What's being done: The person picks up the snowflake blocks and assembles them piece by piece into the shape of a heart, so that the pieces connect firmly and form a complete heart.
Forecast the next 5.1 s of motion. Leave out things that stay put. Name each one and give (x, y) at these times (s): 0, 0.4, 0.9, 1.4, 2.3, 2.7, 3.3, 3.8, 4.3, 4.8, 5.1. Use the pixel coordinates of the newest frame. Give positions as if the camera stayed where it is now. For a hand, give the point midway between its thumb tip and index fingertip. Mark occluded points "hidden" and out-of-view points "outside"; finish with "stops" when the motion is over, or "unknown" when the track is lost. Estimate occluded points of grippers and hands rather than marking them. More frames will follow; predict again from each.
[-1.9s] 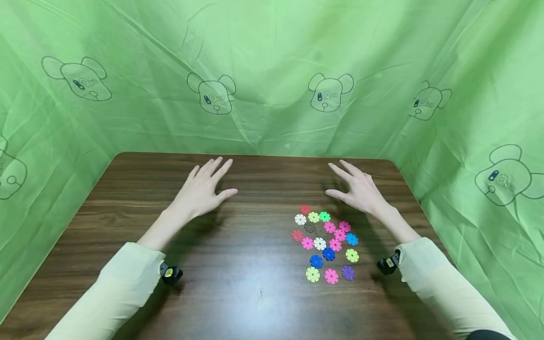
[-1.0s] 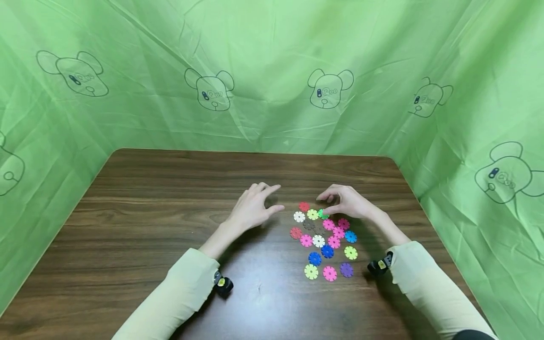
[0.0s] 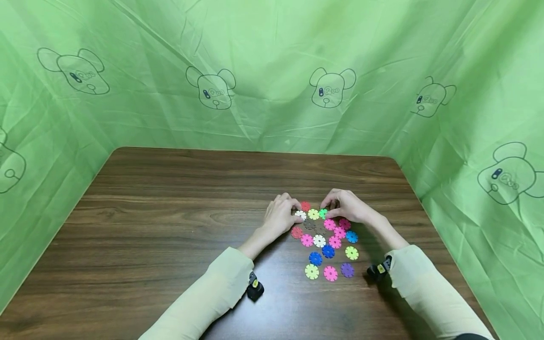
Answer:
white snowflake block: (300, 215) (301, 216) (291, 206) (272, 199) (270, 204) (272, 204) (273, 205) (272, 203) (267, 199) stops
green snowflake block: (324, 213) (325, 213) (319, 201) (299, 196) (283, 202) (282, 202) (281, 204) (282, 204) (277, 204) stops
left hand: (302, 217) (303, 216) (290, 205) (272, 197) (268, 201) (268, 201) (270, 203) (270, 199) (265, 196) stops
right hand: (323, 215) (324, 214) (319, 201) (300, 197) (284, 204) (284, 204) (281, 207) (280, 206) (299, 196) (309, 202) (310, 211)

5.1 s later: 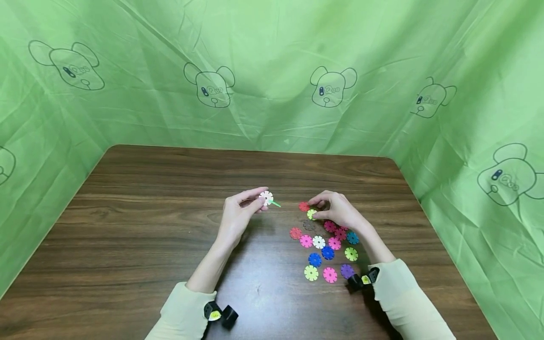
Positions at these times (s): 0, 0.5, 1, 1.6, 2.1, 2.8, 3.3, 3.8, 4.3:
white snowflake block: (266, 198) (266, 199) (268, 200) (270, 201) (275, 206) (277, 210) (277, 213) (275, 208) (269, 204)
green snowflake block: (275, 204) (276, 205) (276, 208) (275, 212) (278, 217) (280, 222) (280, 224) (279, 218) (279, 208)
yellow snowflake block: (312, 214) (311, 214) (313, 212) (303, 201) (291, 203) (285, 207) (284, 208) (284, 203) (274, 193)
left hand: (264, 195) (264, 195) (265, 197) (268, 200) (272, 205) (274, 208) (274, 211) (272, 207) (268, 202)
right hand: (310, 211) (311, 215) (312, 212) (302, 200) (291, 201) (286, 207) (284, 211) (287, 203) (296, 199)

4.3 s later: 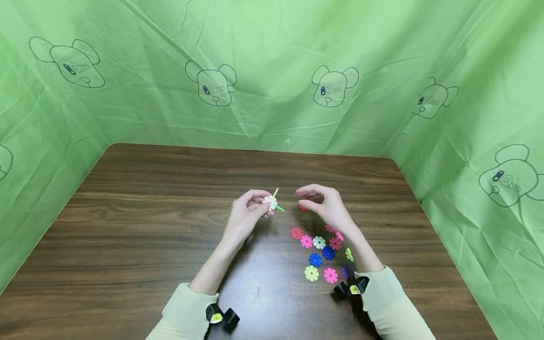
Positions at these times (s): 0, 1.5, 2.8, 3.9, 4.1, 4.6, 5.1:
white snowflake block: (270, 203) (266, 198) (268, 200) (271, 202) (275, 205) (272, 221) (272, 226)
green snowflake block: (280, 208) (277, 197) (279, 201) (280, 200) (283, 200) (278, 212) (276, 217)
yellow snowflake block: (275, 193) (265, 188) (268, 191) (267, 192) (268, 195) (265, 219) (264, 226)
red snowflake block: (303, 209) (304, 203) (292, 199) (290, 195) (292, 194) (283, 203) (280, 207)
right hand: (297, 198) (304, 205) (291, 199) (290, 194) (292, 192) (285, 201) (283, 205)

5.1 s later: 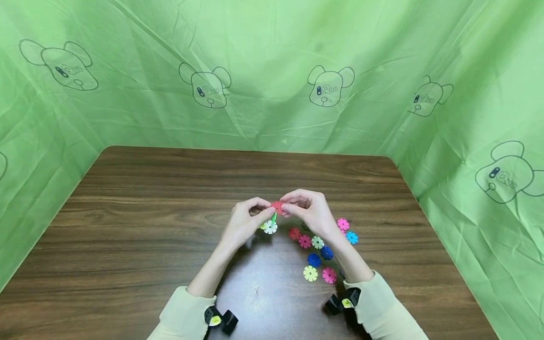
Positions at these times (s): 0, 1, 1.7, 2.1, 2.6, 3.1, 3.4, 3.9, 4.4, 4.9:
green snowflake block: (274, 217) (263, 211) (264, 211) (264, 211) (264, 212) (266, 214) (267, 215) stops
yellow snowflake block: (262, 227) (251, 221) (251, 221) (251, 222) (252, 222) (254, 223) (255, 224) stops
red snowflake block: (277, 207) (265, 200) (265, 200) (265, 201) (267, 202) (268, 204) stops
brown snowflake block: (307, 226) (307, 226) (307, 225) (304, 221) (294, 207) (285, 205) (282, 207) stops
left hand: (272, 210) (260, 202) (261, 203) (262, 204) (262, 203) (264, 205) (266, 205) stops
right hand: (280, 205) (307, 216) (305, 227) (305, 221) (294, 208) (286, 206) (283, 208) (281, 211) (280, 215) (285, 209)

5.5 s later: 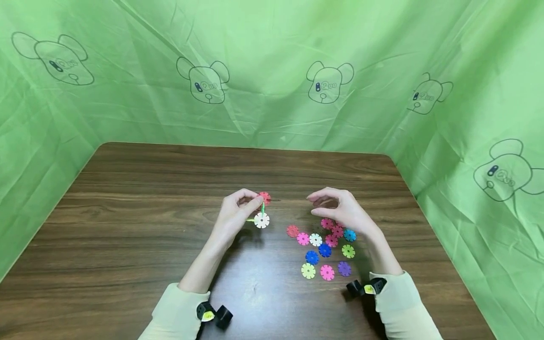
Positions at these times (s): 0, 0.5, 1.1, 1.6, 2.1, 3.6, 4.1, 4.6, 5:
white snowflake block: (262, 220) (260, 219) (260, 218) (259, 218) (259, 219) (269, 217) (267, 219) (271, 222) (270, 230)
green snowflake block: (264, 210) (262, 208) (260, 207) (260, 207) (261, 208) (266, 215) (264, 217) (268, 213) (265, 223)
yellow snowflake block: (251, 220) (249, 219) (248, 218) (249, 218) (249, 218) (259, 221) (258, 222) (260, 225) (260, 234)
red snowflake block: (264, 198) (263, 197) (262, 195) (262, 196) (263, 196) (271, 202) (270, 203) (268, 202) (257, 210)
pink snowflake block: (327, 223) (327, 223) (326, 223) (328, 222) (328, 217) (295, 203) (291, 204) (287, 198) (280, 205)
left hand: (261, 201) (259, 200) (259, 198) (259, 199) (259, 200) (271, 203) (271, 206) (271, 199) (276, 206)
right hand: (310, 205) (317, 218) (321, 225) (325, 226) (325, 222) (297, 204) (291, 209) (290, 197) (283, 203)

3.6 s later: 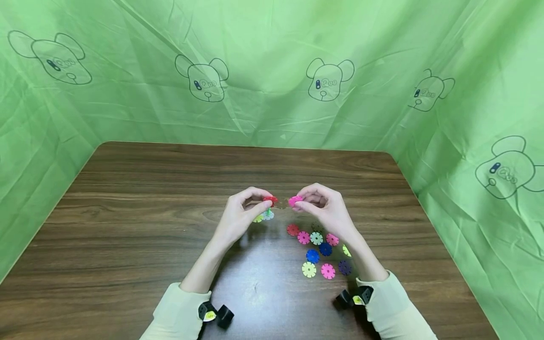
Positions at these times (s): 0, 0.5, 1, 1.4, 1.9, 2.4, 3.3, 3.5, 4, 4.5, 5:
white snowflake block: (269, 215) (267, 218) (271, 220) (270, 228) (272, 228) (270, 225) (272, 222) (273, 221) (275, 221) (275, 223) (276, 227)
yellow snowflake block: (258, 219) (257, 220) (260, 223) (260, 233) (263, 236) (263, 233) (267, 232) (268, 232) (270, 232) (270, 235) (270, 239)
red snowflake block: (270, 200) (270, 201) (268, 201) (257, 208) (259, 216) (257, 212) (255, 211) (255, 211) (256, 213) (257, 214) (258, 217)
brown snowflake block: (281, 203) (280, 205) (278, 201) (273, 205) (267, 210) (263, 205) (261, 204) (261, 203) (262, 204) (263, 207) (266, 210)
pink snowflake block: (295, 201) (290, 202) (286, 197) (280, 203) (274, 199) (268, 195) (265, 192) (265, 192) (265, 193) (267, 195) (270, 198)
brown snowflake block: (317, 227) (317, 227) (317, 227) (317, 227) (317, 227) (317, 227) (317, 225) (317, 224) (311, 206) (287, 196) (283, 195)
left hand: (271, 202) (270, 204) (271, 197) (275, 204) (270, 202) (264, 197) (262, 195) (262, 195) (262, 196) (264, 198) (267, 200)
right hand: (296, 202) (291, 207) (289, 196) (283, 201) (294, 198) (325, 195) (316, 227) (316, 226) (310, 207) (289, 195) (286, 195)

